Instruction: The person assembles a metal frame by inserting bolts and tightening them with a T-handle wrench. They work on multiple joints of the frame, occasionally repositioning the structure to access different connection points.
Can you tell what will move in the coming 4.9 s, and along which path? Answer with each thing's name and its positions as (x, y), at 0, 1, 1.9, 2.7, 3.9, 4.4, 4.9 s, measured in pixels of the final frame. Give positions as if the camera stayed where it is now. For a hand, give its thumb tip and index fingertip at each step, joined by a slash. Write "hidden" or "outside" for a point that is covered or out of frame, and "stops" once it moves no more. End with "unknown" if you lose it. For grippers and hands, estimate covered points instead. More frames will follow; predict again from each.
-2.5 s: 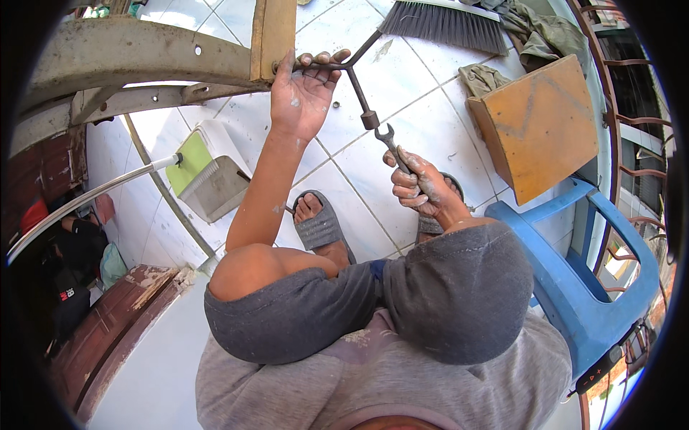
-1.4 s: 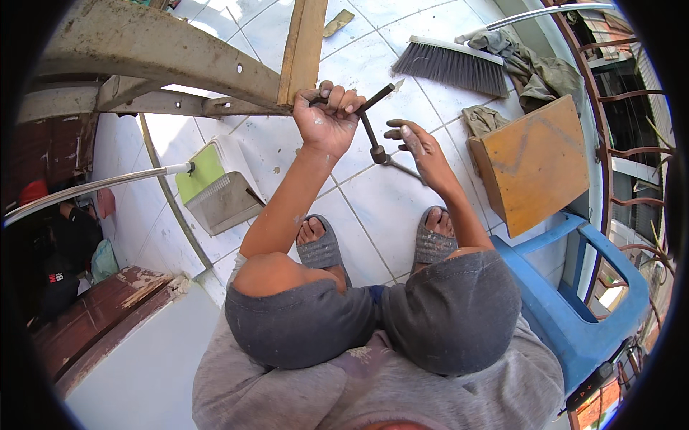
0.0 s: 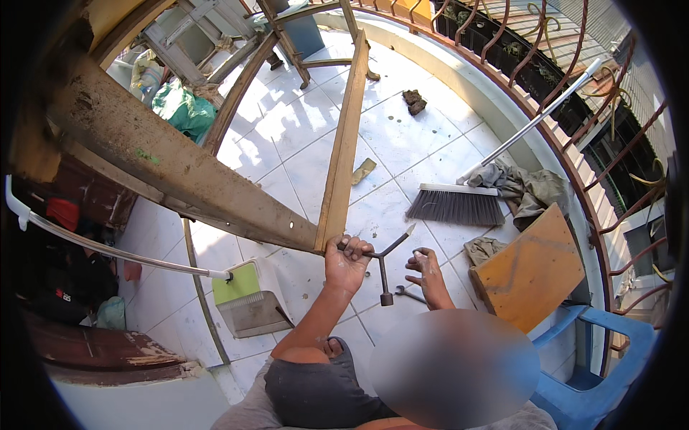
left hand: (341, 232)/(342, 244) (328, 238)/(342, 242) (352, 237)/(369, 238) (348, 241)/(362, 245) (349, 245)/(360, 245) (346, 244)/(357, 244) (343, 242)/(359, 239)
right hand: (417, 253)/(413, 251) (367, 260)/(365, 254) (378, 250)/(385, 249) (391, 266)/(382, 243) (404, 260)/(413, 231) (400, 254)/(385, 238) (380, 264)/(365, 251)

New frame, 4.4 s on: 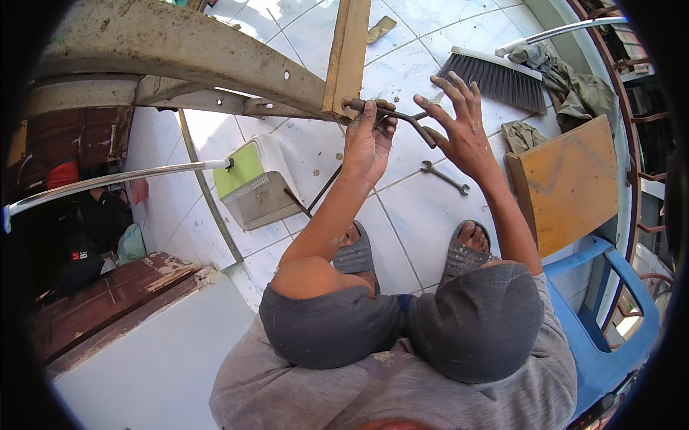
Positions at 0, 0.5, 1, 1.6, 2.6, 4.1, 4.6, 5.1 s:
Y-shaped socket wrench: (411, 119) (407, 124) (415, 107) (414, 108) (415, 116) (414, 103) (444, 130) (454, 118)
left hand: (366, 105)/(380, 106) (363, 102)/(382, 99) (370, 102)/(388, 94) (346, 105)/(363, 91) (358, 104)/(370, 98) (355, 100)/(378, 94) (348, 99)/(365, 92) (350, 100)/(364, 102)
right hand: (435, 122)/(418, 99) (409, 132)/(392, 114) (407, 93)/(395, 91) (419, 121)/(400, 119) (430, 122)/(400, 118) (412, 95)/(403, 109) (429, 131)/(439, 113) (436, 116)/(449, 123)

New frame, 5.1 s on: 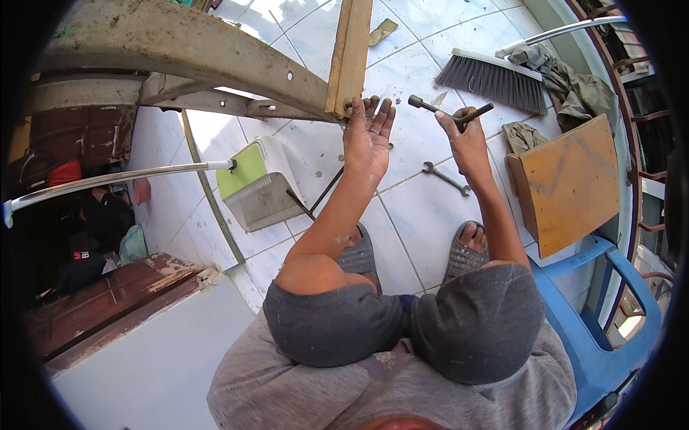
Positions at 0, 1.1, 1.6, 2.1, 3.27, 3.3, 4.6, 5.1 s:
Y-shaped socket wrench: (454, 119) (432, 149) (432, 149) (432, 149) (455, 153) (457, 150) (414, 114) (418, 123)
left hand: (352, 101)/(366, 103) (320, 101)/(327, 108) (324, 107)/(329, 112) (319, 105)/(322, 109) (328, 113)/(328, 116) (328, 112)/(328, 115) (322, 102)/(321, 105) (323, 102)/(325, 107)
right hand: (436, 117)/(449, 125) (360, 110)/(365, 97) (363, 114)/(368, 100) (372, 103)/(376, 93) (449, 139)/(457, 143) (452, 137)/(458, 143) (389, 105)/(396, 102) (405, 119)/(398, 110)

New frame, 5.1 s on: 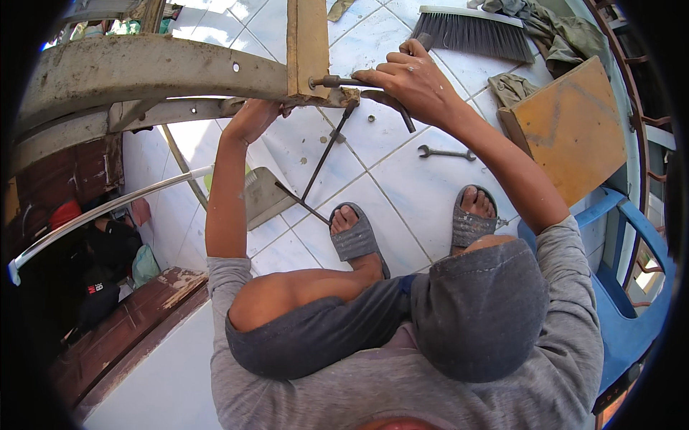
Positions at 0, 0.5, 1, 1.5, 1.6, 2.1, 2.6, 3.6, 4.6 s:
Y-shaped socket wrench: (388, 88) (421, 73) (393, 88) (387, 77) (371, 84) (403, 88) (394, 82) (368, 82) (391, 85)
left hand: (288, 87)/(291, 92) (288, 82)/(292, 91) (290, 89)/(293, 96) (291, 86)/(294, 99) (290, 93)/(287, 106) (288, 90)/(281, 104) (287, 85)/(290, 98) (279, 98)/(280, 95) (359, 76)/(371, 76)
right hand: (376, 87)/(366, 79) (402, 59)/(394, 79) (381, 80)/(371, 96) (367, 77)/(361, 91) (367, 84)/(363, 80) (384, 79)/(383, 101) (378, 77)/(369, 92) (356, 81)/(362, 80) (401, 33)/(415, 58)

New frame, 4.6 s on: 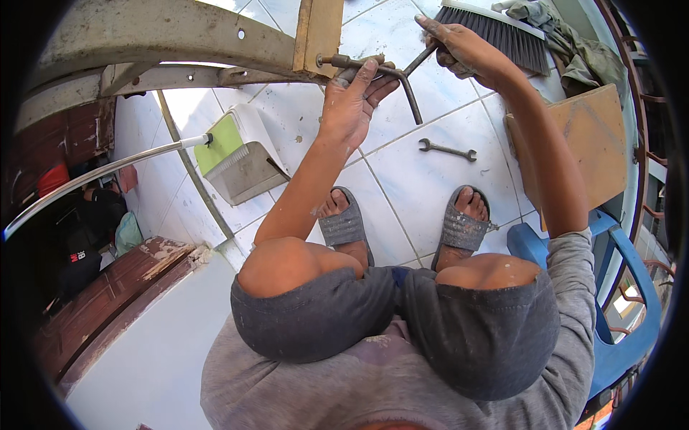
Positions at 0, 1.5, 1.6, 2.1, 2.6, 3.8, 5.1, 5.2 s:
Y-shaped socket wrench: (404, 74) (407, 66) (410, 71) (399, 83) (407, 82) (407, 77) (392, 52) (399, 59)
long T-handle socket wrench: hidden (402, 191) (412, 199) (421, 190) (422, 189) (424, 191) (459, 174) (461, 180)
left hand: (370, 60)/(382, 62) (403, 182)/(409, 197) (413, 193)/(416, 210) (416, 188)/(423, 208) (421, 195)/(427, 212) (418, 148)/(420, 200) (428, 29)/(393, 29) (440, 26)/(418, 51)
right hand: (420, 23)/(429, 50) (421, 39)/(429, 54) (430, 36)/(433, 54) (423, 62)/(427, 62) (426, 63)/(431, 65) (426, 278)/(416, 293) (485, 240)/(474, 246) (480, 244)/(475, 247)

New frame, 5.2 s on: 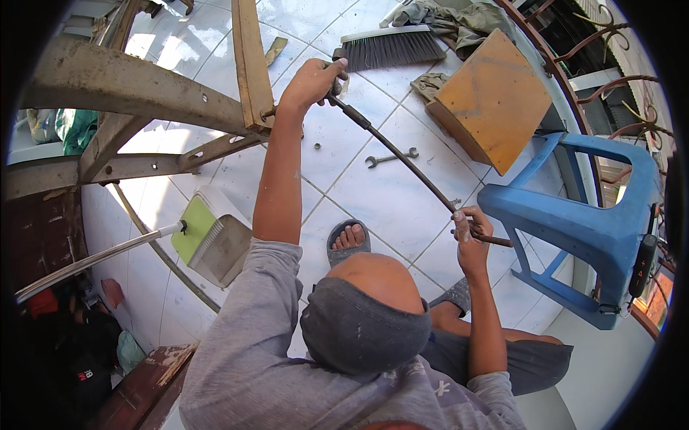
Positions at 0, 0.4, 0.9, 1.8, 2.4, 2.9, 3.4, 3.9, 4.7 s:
Y-shaped socket wrench: (325, 95) (321, 95) (320, 99) (327, 110) (325, 93) (337, 107) (334, 100) stops
long T-handle socket wrench: (411, 166) (409, 159) (407, 161) (417, 201) (409, 198) stops
left hand: (347, 55)/(337, 83) (335, 55)/(326, 65) (331, 66)/(324, 69) (350, 115)/(346, 108) (280, 154)/(289, 137) (282, 101)/(293, 107) (280, 100)/(291, 100) (273, 95)/(287, 103) (273, 93)/(283, 110)
right hand: (456, 211)/(453, 218) (449, 201)/(450, 206) (451, 179)/(454, 191) (463, 210)/(470, 215) (313, 94)/(320, 95) (357, 88)/(377, 49) (354, 90)/(318, 84) (337, 94)/(336, 75) (391, 65)/(377, 80)

